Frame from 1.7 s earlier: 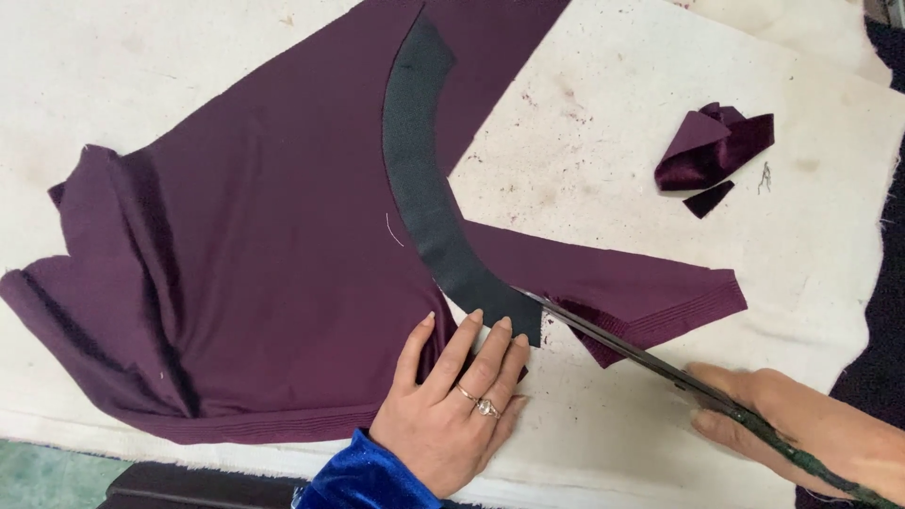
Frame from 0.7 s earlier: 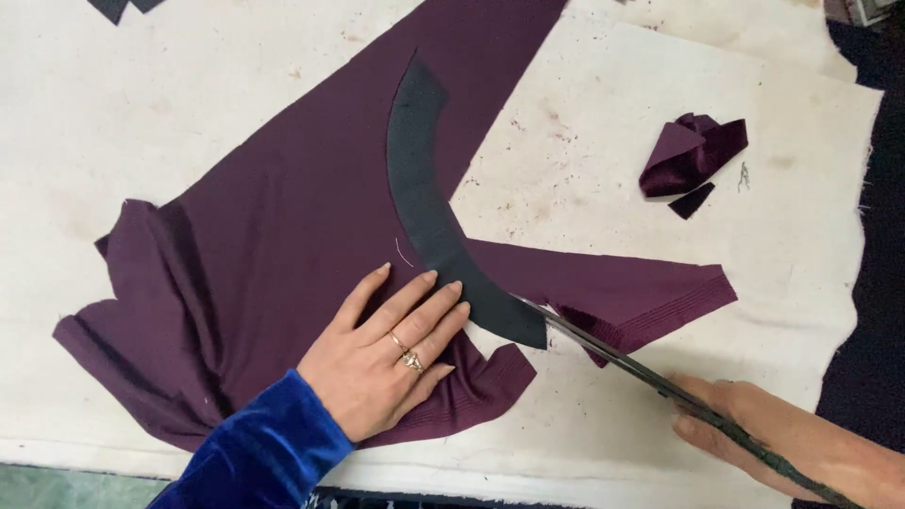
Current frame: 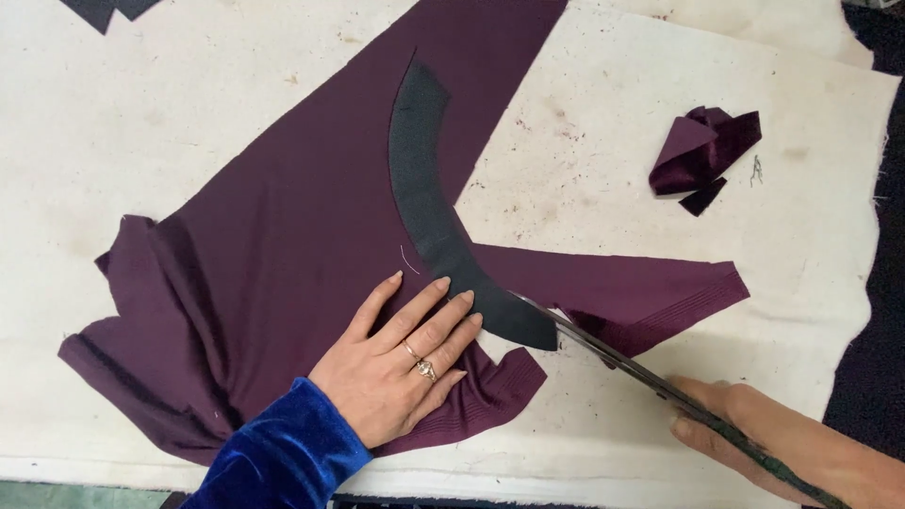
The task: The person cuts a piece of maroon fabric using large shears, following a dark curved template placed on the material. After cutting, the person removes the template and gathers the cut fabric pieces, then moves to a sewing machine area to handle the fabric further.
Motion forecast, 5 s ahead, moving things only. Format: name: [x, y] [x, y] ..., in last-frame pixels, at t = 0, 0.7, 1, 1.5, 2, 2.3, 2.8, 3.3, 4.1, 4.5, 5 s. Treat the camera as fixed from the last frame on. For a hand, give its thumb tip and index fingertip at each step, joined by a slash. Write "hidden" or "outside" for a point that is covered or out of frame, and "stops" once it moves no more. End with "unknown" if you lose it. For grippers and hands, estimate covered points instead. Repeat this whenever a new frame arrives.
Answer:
large green-handled shears: [676, 396] [665, 400] [659, 400] [651, 410] [639, 414] [632, 419] [632, 426] [632, 435] [621, 431] [616, 434] [607, 428]
left hand: [465, 373]/[482, 318] [466, 369]/[483, 315] [464, 369]/[482, 315] [464, 367]/[482, 313] [464, 370]/[482, 314] [466, 371]/[481, 317] [435, 351]/[457, 296] stops
right hand: [666, 423]/[683, 439] [658, 425]/[652, 435] [644, 427]/[649, 443] [636, 435]/[646, 458] [628, 440]/[610, 429] [619, 441]/[604, 438] [613, 444]/[622, 455] [607, 450]/[595, 445] [599, 447]/[605, 452] [595, 451]/[599, 460] [583, 445]/[596, 464]

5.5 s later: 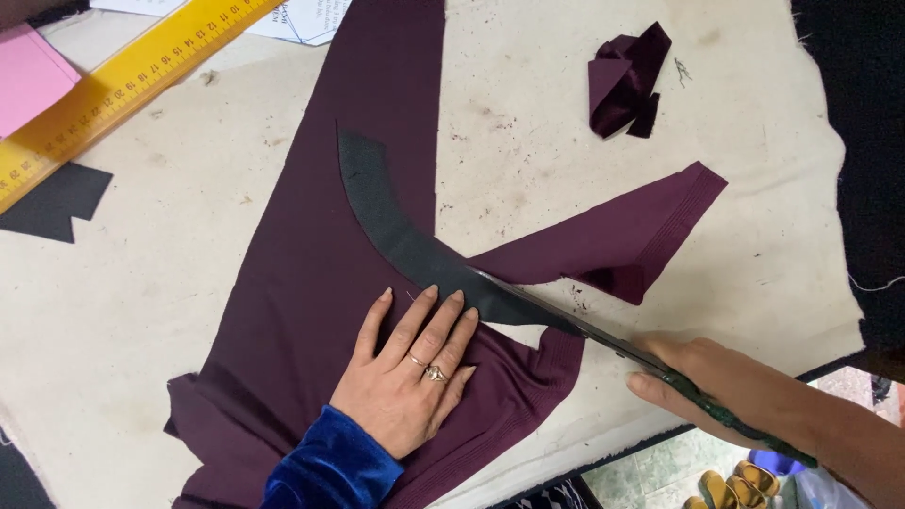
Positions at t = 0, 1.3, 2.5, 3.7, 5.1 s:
large green-handled shears: [642, 359] [609, 367] [593, 367] [588, 363] [565, 366]
left hand: [478, 364]/[477, 309] [479, 368]/[472, 309] [403, 330]/[422, 280] stops
right hand: [628, 382]/[638, 391] [597, 390]/[615, 404] [579, 392]/[601, 407] [577, 392]/[603, 411] [549, 392]/[577, 413]

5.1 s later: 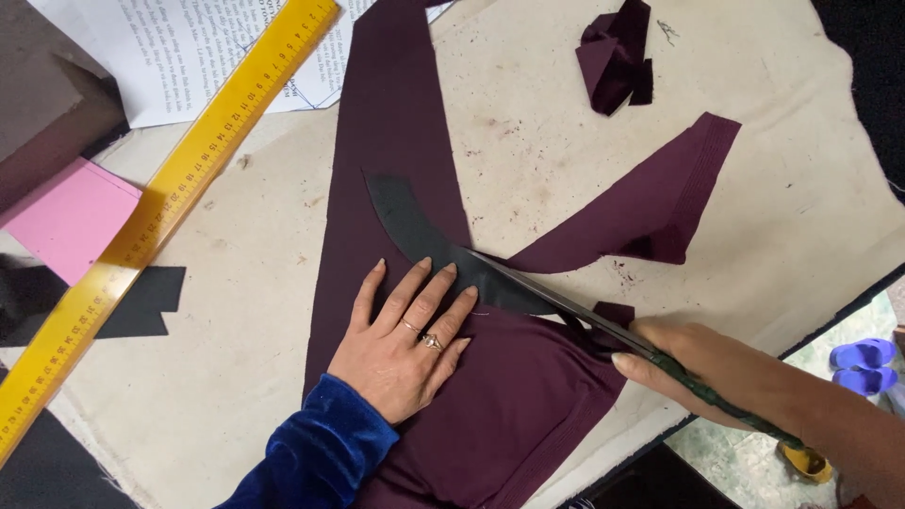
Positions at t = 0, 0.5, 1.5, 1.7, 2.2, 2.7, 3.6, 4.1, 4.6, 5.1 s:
large green-handled shears: [626, 336] [619, 339] [604, 337] [605, 342] [595, 346] [591, 356] [578, 359] [572, 360] [560, 363] [550, 365]
left hand: [469, 338]/[475, 288] [470, 338]/[475, 288] [466, 336]/[470, 287] [425, 312]/[428, 264] stops
right hand: [617, 364]/[650, 379] [609, 363]/[646, 378] [589, 360]/[624, 379] [589, 363]/[630, 379] [578, 366]/[624, 387] [573, 376]/[604, 397] [558, 373]/[591, 404] [547, 372]/[586, 406] [533, 375]/[569, 412] [527, 382]/[561, 414]

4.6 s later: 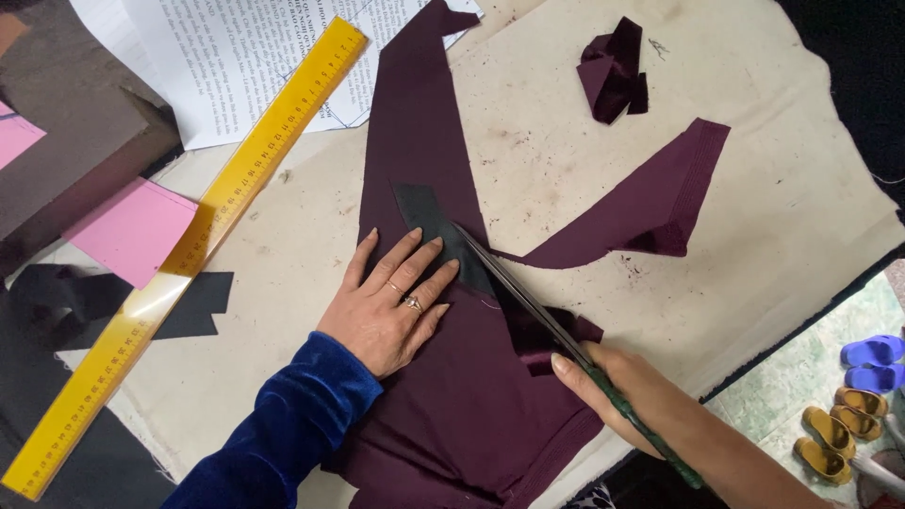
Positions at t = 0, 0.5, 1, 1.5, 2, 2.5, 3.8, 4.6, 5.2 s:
large green-handled shears: [577, 351] [567, 353] [567, 356] [566, 353] [556, 352] [547, 354] [521, 343] [509, 345] [502, 347]
dark curved template: [464, 262] [462, 261] [459, 263] [456, 261] [455, 259] [454, 256] [455, 252] [451, 256] [433, 244]
left hand: [448, 306]/[457, 261] [446, 304]/[457, 261] [446, 300]/[448, 250] [447, 301]/[443, 248] [447, 301]/[443, 248] [447, 301]/[443, 248] [451, 300]/[446, 244] [446, 302]/[443, 247] [419, 260]/[422, 207]
right hand: [552, 363]/[588, 396] [547, 369]/[580, 398] [547, 367]/[566, 393] [545, 360]/[569, 396] [535, 363]/[554, 396] [528, 364]/[553, 400] [502, 351]/[517, 393] [489, 349]/[487, 384] [483, 346]/[480, 377]

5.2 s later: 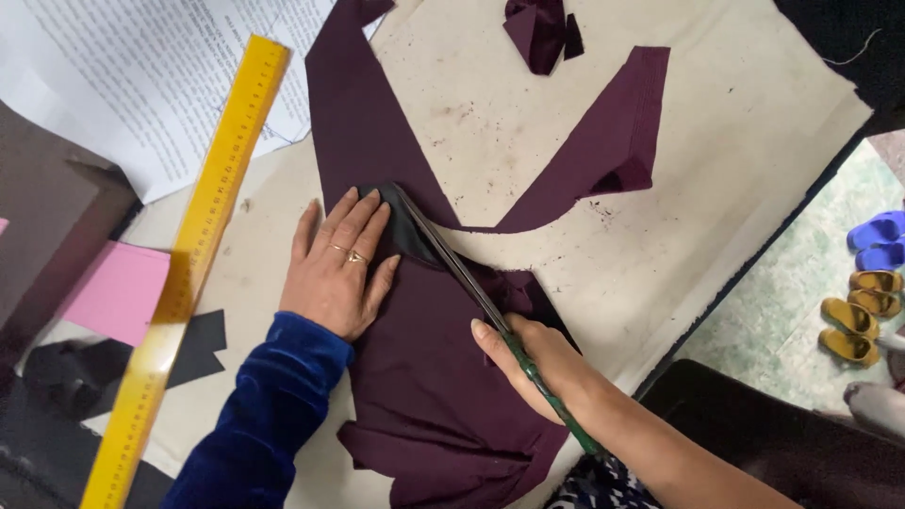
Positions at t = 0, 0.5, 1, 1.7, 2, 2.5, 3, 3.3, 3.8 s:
large green-handled shears: [495, 318] [490, 318] [487, 316] [478, 318] [475, 318] [472, 318] [476, 312] [542, 296] [611, 174]
dark curved template: [406, 238] [406, 238] [406, 238] [405, 239] [405, 240] [405, 239] [409, 237] [418, 242] [428, 241]
left hand: [397, 255]/[386, 204] [399, 255]/[387, 205] [399, 258]/[390, 207] [400, 259]/[393, 209] [401, 259]/[394, 210] [401, 259]/[394, 209] [405, 257]/[399, 207] [406, 264]/[400, 221] [440, 260]/[407, 220]
right hand: [474, 322]/[483, 351] [471, 329]/[492, 370] [468, 329]/[470, 359] [460, 333]/[483, 374] [458, 334]/[484, 374] [451, 333]/[446, 357] [459, 328]/[497, 365] [531, 305]/[550, 345] [638, 167]/[672, 204]

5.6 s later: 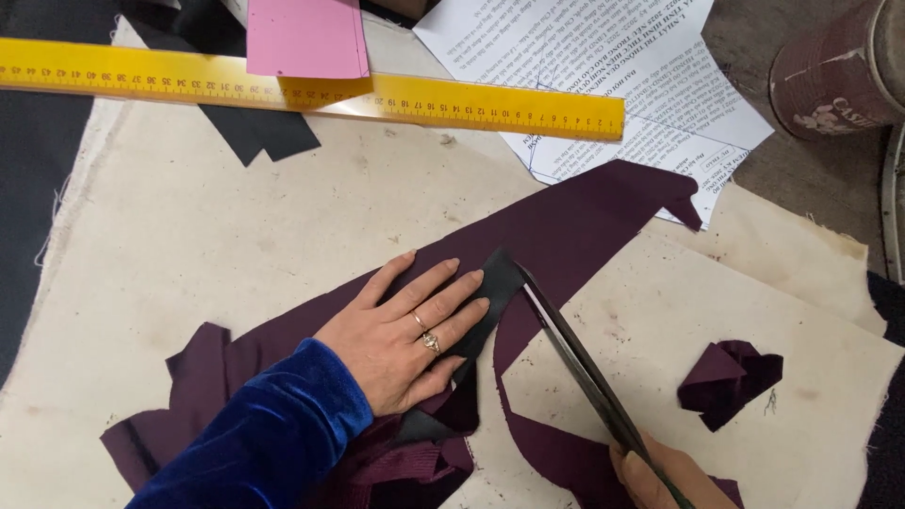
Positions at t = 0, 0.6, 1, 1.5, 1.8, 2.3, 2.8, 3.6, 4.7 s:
large green-handled shears: [614, 411] [615, 412] [614, 414] [615, 415] [606, 405] [605, 404] [600, 399] [619, 373] [511, 448]
dark curved template: [477, 332] [478, 332] [479, 332] [480, 332] [479, 333] [480, 332] [480, 332] [479, 328] [122, 253]
left hand: [464, 365]/[490, 302] [466, 365]/[492, 300] [466, 364]/[493, 300] [468, 362]/[493, 300] [468, 364]/[492, 301] [469, 366]/[493, 302] [470, 364]/[494, 303] [457, 377]/[472, 341] [177, 339]/[148, 282]
right hand: [625, 453]/[588, 438] [612, 444]/[592, 434] [612, 443]/[592, 450] [615, 447]/[603, 453] [602, 435]/[590, 460] [600, 439]/[584, 445] [597, 438]/[576, 419] [650, 463]/[614, 413] [500, 480]/[497, 481]

